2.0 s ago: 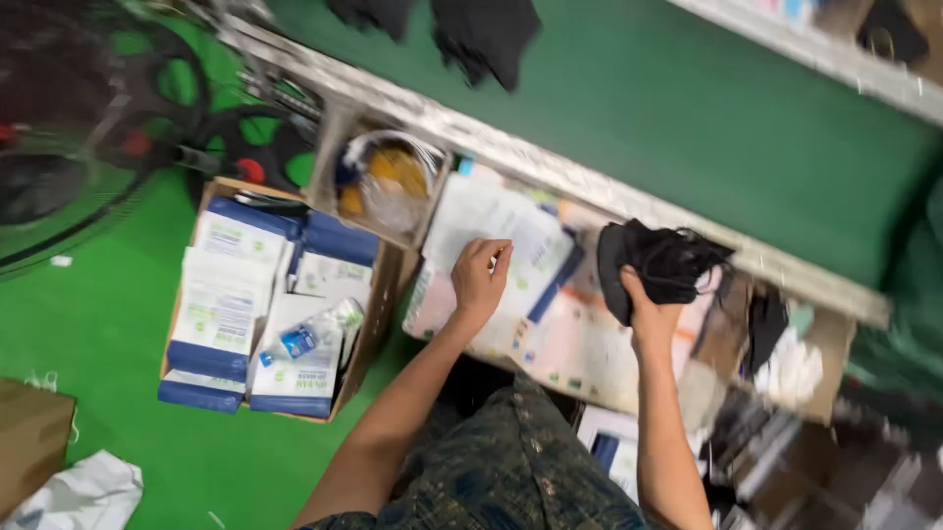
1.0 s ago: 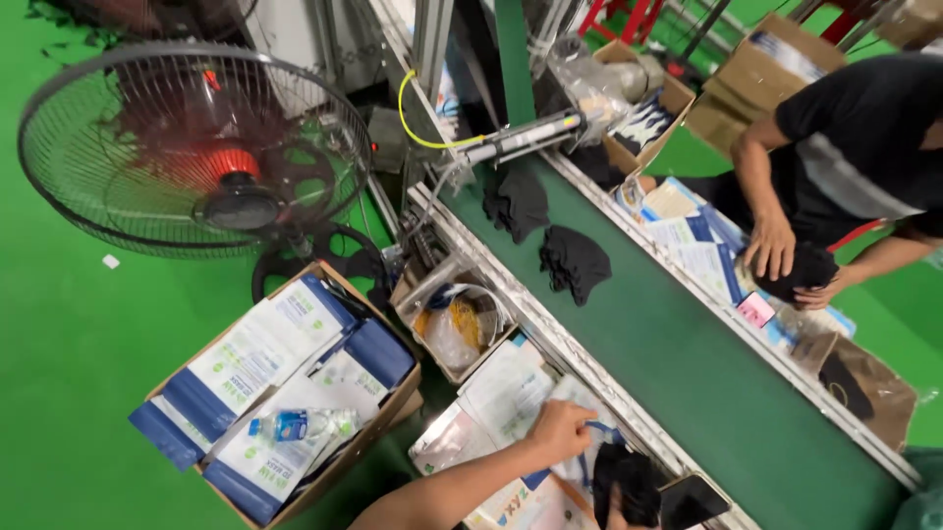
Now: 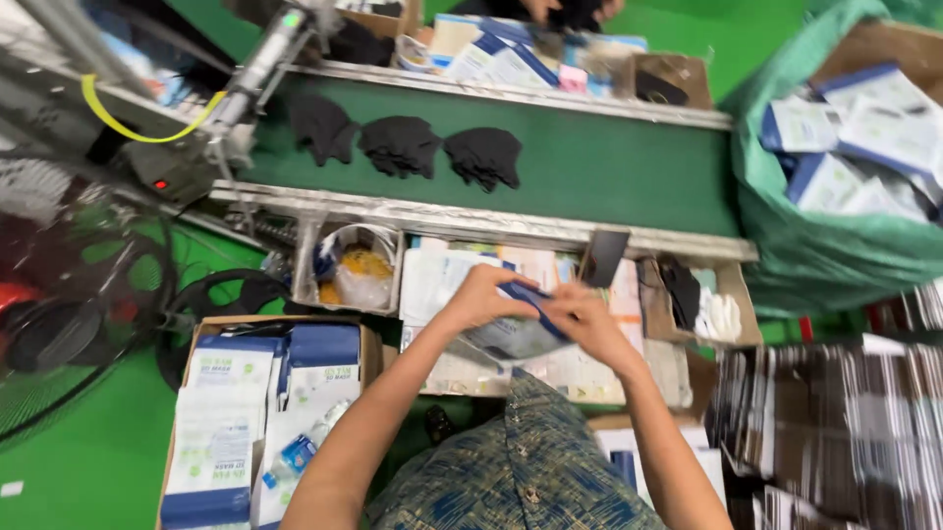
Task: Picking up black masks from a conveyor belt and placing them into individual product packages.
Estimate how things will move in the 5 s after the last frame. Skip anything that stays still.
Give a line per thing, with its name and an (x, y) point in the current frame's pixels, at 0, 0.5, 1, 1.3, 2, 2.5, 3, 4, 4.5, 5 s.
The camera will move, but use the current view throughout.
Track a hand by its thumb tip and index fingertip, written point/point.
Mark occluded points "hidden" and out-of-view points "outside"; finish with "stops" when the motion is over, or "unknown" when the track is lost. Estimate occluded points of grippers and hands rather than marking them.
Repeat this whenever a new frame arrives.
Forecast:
white and blue mask pouch: (516, 324) (576, 300) (906, 59) (840, 25) (840, 25) hidden hidden hidden hidden hidden
stack of black masks: (482, 156) (482, 156) (473, 162) (459, 170) (569, 158) (524, 174) (528, 212) (549, 293) (517, 268) hidden
white and blue mask pouch: (442, 287) (442, 287) (442, 287) (442, 287) (442, 287) (442, 287) (442, 287) (458, 296) (475, 273) (539, 293)
left hand: (534, 316)/(527, 299) (565, 277)/(559, 281) (525, 195)/(483, 147) (475, 184)/(472, 151) (472, 188)/(471, 188) (518, 180)/(506, 165) (526, 212)/(510, 166) (493, 300)/(493, 299) (515, 261)/(499, 224) (561, 293)/(559, 258)
right hand: (552, 318)/(544, 306) (599, 304)/(605, 292) (811, 234)/(800, 218) (623, 241)/(626, 225) (585, 135)/(575, 132) (537, 161)/(557, 106) (531, 199)/(522, 159) (542, 304)/(548, 290) (533, 277)/(530, 249) (573, 304)/(562, 292)

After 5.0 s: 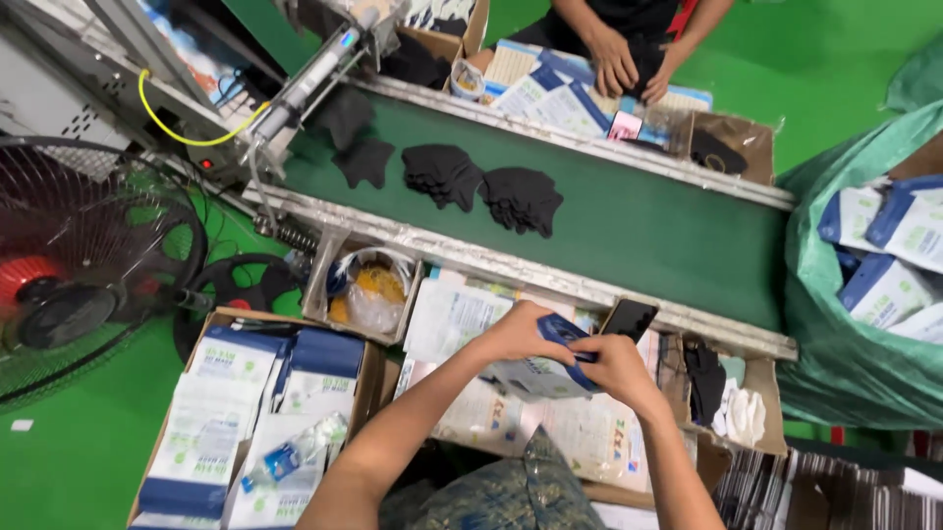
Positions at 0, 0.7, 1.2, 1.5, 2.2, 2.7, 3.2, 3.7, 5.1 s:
white and blue mask pouch: (542, 361) (589, 347) outside (925, 206) hidden hidden hidden hidden hidden
stack of black masks: (522, 199) (522, 199) (523, 194) (520, 189) (593, 189) (555, 221) (558, 256) (564, 313) hidden
white and blue mask pouch: (460, 321) (460, 321) (460, 321) (460, 321) (460, 321) (460, 321) (460, 321) (474, 321) (556, 342)
left hand: (566, 365)/(570, 327) (593, 331)/(588, 325) (553, 237)/(517, 182) (516, 220)/(514, 193) (542, 242)/(545, 232) (556, 243)/(541, 205) (560, 272)/(554, 258) (506, 338)/(502, 337) (563, 341)/(568, 326)
right hand: (578, 373)/(569, 358) (618, 344)/(626, 338) (818, 315)/(828, 308) (627, 267)/(640, 244) (600, 199)/(605, 189) (556, 260)/(553, 225) (550, 293)/(547, 268) (554, 341)/(562, 330) (573, 359)/(569, 345)

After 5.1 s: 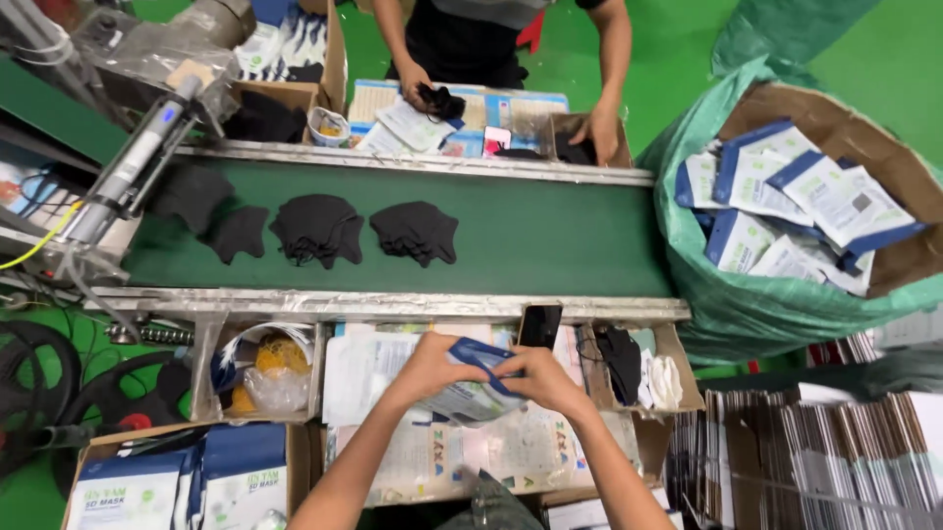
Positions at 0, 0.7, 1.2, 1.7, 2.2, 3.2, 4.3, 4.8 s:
white and blue mask pouch: (474, 383) (529, 332) (790, 188) (728, 152) hidden hidden hidden hidden
stack of black masks: (414, 233) (414, 233) (411, 223) (518, 254) (431, 223) (491, 312) hidden hidden
white and blue mask pouch: (376, 368) (376, 368) (376, 368) (376, 368) (376, 368) (405, 353) (466, 389) (460, 365)
left hand: (484, 376)/(487, 358) (463, 270)/(468, 261) (428, 253)/(415, 217) (412, 252)/(409, 239) (435, 249)/(430, 240) (443, 359)/(432, 354) (456, 368)/(442, 328) (484, 363)/(478, 339)
right hand: (502, 386)/(494, 373) (589, 329)/(593, 322) (658, 270)/(658, 262) (534, 249)/(524, 222) (454, 227)/(496, 173) (481, 332)/(486, 321) (499, 373)/(493, 371) (492, 358)/(484, 352)

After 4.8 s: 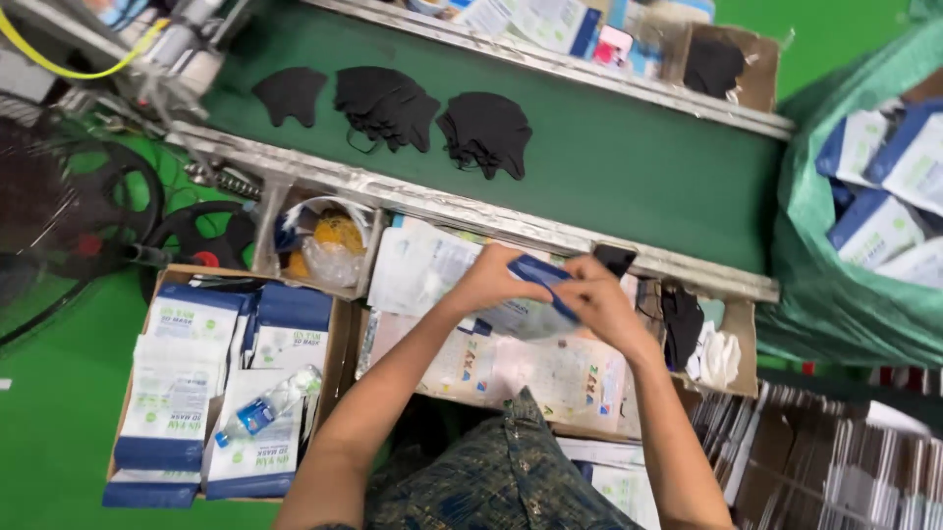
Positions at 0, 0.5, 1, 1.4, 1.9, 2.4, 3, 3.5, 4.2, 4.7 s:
white and blue mask pouch: (528, 297) (576, 277) outside hidden hidden hidden hidden hidden hidden hidden
stack of black masks: (485, 132) (485, 132) (486, 139) (560, 160) (588, 151) (549, 175) (540, 211) (560, 278) (525, 275) hidden
white and blue mask pouch: (427, 268) (427, 268) (427, 268) (427, 268) (427, 268) (427, 268) (427, 268) (456, 297) (500, 259) (540, 318)
left hand: (549, 301)/(547, 276) (560, 234)/(558, 248) (534, 178)/(504, 121) (537, 163)/(546, 144) (497, 198)/(499, 191) (536, 199)/(534, 167) (536, 207)/(535, 205) (496, 309)/(490, 298) (517, 275)/(515, 231) (558, 331)/(565, 292)
right hand: (557, 298)/(551, 290) (622, 276)/(627, 270) (794, 237)/(795, 231) (602, 157)/(638, 112) (601, 157)/(605, 132) (564, 177)/(608, 116) (536, 195)/(549, 152) (545, 291)/(551, 280) (544, 293)/(549, 260) (567, 329)/(562, 310)

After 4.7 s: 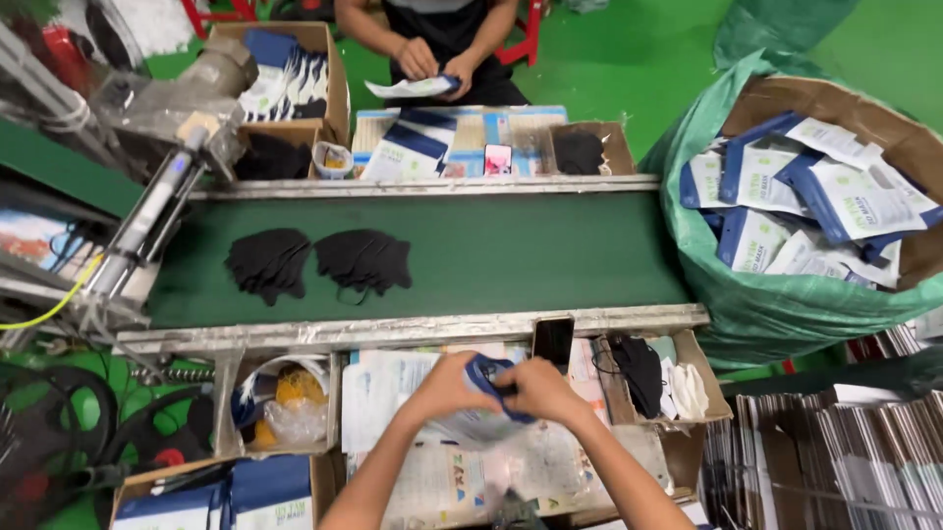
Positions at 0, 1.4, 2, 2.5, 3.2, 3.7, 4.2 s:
stack of black masks: (362, 261) (413, 249) (529, 249) (440, 244) (462, 267) (470, 308) (534, 313)
left hand: (494, 409)/(491, 371) (438, 275)/(413, 238) (400, 284)/(406, 278) (440, 279)/(436, 260) (458, 287)/(422, 234) (473, 321)/(465, 280) (388, 360)/(387, 352)
right hand: (507, 404)/(496, 388) (606, 273)/(604, 265) (531, 225)/(522, 231) (469, 239)/(503, 181) (461, 288)/(457, 250) (462, 330)/(456, 295) (525, 332)/(531, 316)

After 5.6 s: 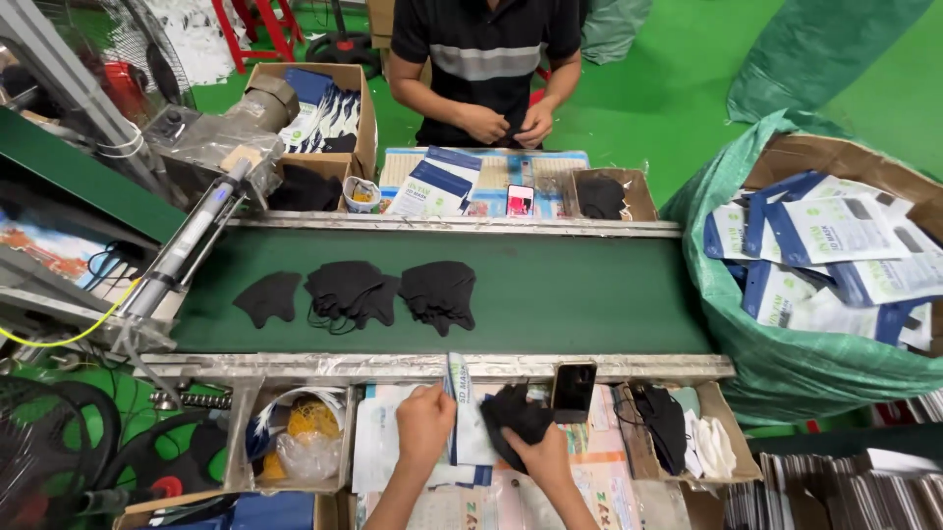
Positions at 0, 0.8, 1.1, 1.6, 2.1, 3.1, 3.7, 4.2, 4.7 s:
white and blue mask pouch: (460, 405) (476, 397) (518, 467) (505, 464) (544, 421) hidden hidden hidden hidden
single black mask: hidden hidden hidden hidden hidden hidden (122, 262) (135, 278) (180, 355)
left hand: (443, 394)/(446, 384) (486, 398)/(476, 356) (525, 461)/(518, 404) (526, 463)/(525, 439) (555, 405)/(546, 398) (438, 396)/(424, 385) (212, 330)/(186, 310) (175, 296)/(164, 283) (252, 368)/(215, 362)
right hand: (507, 431)/(520, 412) (529, 435)/(526, 400) (551, 462)/(548, 454) (536, 468)/(532, 461) (572, 414)/(579, 410) (580, 399)/(569, 397) unknown

